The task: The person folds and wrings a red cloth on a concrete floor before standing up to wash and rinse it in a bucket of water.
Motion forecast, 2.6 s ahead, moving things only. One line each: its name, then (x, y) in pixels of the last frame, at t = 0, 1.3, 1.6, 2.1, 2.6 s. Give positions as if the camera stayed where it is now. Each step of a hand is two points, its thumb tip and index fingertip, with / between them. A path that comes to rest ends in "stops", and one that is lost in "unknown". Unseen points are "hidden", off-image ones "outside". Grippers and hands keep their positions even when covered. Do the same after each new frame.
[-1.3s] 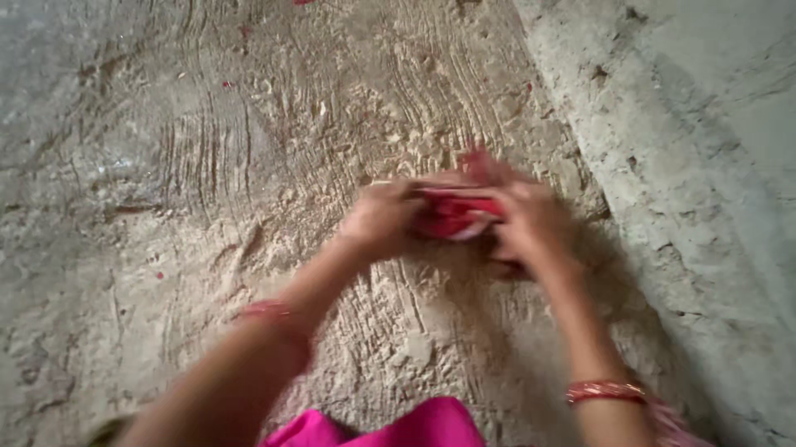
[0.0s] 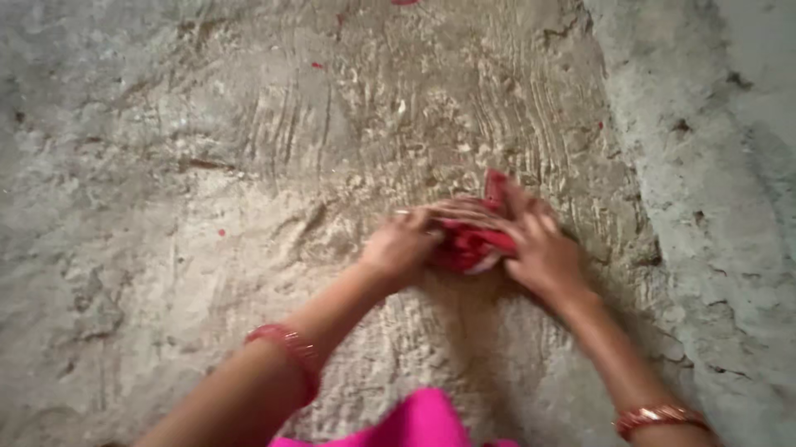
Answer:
red cloth: (473, 233) (323, 224) (233, 184) outside (196, 162)
left hand: (426, 266)/(435, 237) (267, 231)/(283, 218) (177, 207)/(193, 198) outside (127, 208)/(148, 192)
right hand: (514, 260)/(495, 215) (372, 247)/(352, 204) (268, 195)/(261, 161) outside (262, 181)/(233, 144)

